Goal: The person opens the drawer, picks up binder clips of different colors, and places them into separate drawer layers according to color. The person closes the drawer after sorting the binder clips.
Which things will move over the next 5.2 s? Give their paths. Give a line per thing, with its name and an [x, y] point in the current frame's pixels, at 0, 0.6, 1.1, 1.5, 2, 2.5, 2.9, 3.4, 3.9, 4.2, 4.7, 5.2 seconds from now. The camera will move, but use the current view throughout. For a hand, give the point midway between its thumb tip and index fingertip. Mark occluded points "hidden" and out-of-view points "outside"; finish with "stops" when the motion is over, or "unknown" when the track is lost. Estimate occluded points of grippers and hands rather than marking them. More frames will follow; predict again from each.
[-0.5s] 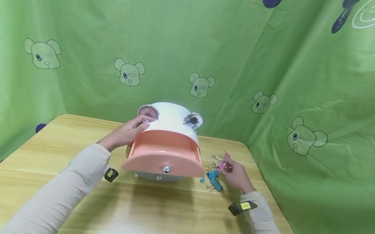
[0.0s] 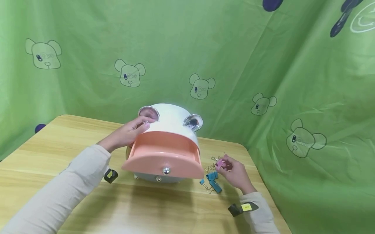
pink binder clip: [220, 163] [217, 162] [220, 161] [222, 160] [220, 154] [212, 146] [208, 144] [205, 144] [202, 144] [200, 145] [197, 145] [194, 148]
right hand: [226, 163] [223, 163] [226, 162] [229, 160] [226, 155] [219, 148] [215, 147] [212, 146] [209, 147] [208, 147] [205, 147] [202, 149]

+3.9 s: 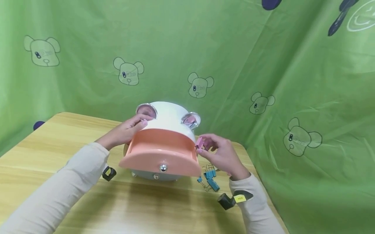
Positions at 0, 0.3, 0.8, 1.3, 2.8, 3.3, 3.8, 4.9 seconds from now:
pink binder clip: [200, 142] [197, 143] [195, 143] [192, 145] [185, 149] stops
right hand: [207, 145] [205, 145] [202, 145] [199, 147] [196, 147] [200, 148] [204, 148] [219, 151]

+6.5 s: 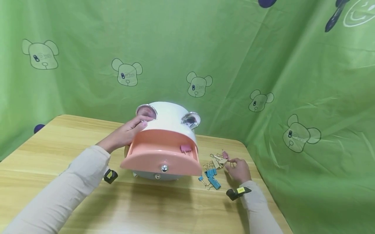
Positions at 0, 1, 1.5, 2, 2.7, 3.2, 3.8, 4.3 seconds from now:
large pink binder clip: hidden [230, 170] [231, 170] [231, 169] [231, 164] [227, 159] [223, 156] [216, 150]
right hand: [236, 162] [238, 171] [238, 172] [238, 169] [237, 163] [232, 158] [228, 155] [222, 150]

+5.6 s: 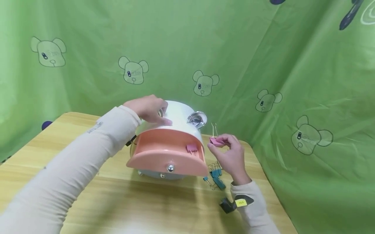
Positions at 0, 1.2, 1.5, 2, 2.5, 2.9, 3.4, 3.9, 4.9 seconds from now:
large pink binder clip: [216, 141] [200, 144] [195, 147] [192, 145] [190, 148] stops
right hand: [221, 142] [207, 147] [205, 150] [203, 146] [201, 146] [202, 145] [212, 141] [218, 139] [231, 141]

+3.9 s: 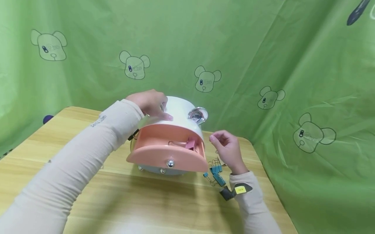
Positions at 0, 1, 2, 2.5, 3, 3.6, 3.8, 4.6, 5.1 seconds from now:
bunch of small pink binder clips: [232, 153] [232, 153] [232, 153] [231, 152] [233, 152] [235, 150] [238, 152] [236, 148] [234, 144]
right hand: [219, 136] [232, 139] [240, 147] [239, 151] [240, 149] [239, 152] [244, 151] [241, 147] [240, 143]

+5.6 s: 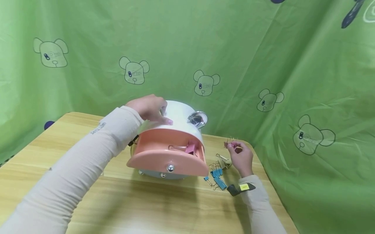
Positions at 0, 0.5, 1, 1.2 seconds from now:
bunch of small pink binder clips: [230, 144] [227, 141] [224, 137] [222, 137]
right hand: [238, 144] [237, 141] [234, 138] [233, 137]

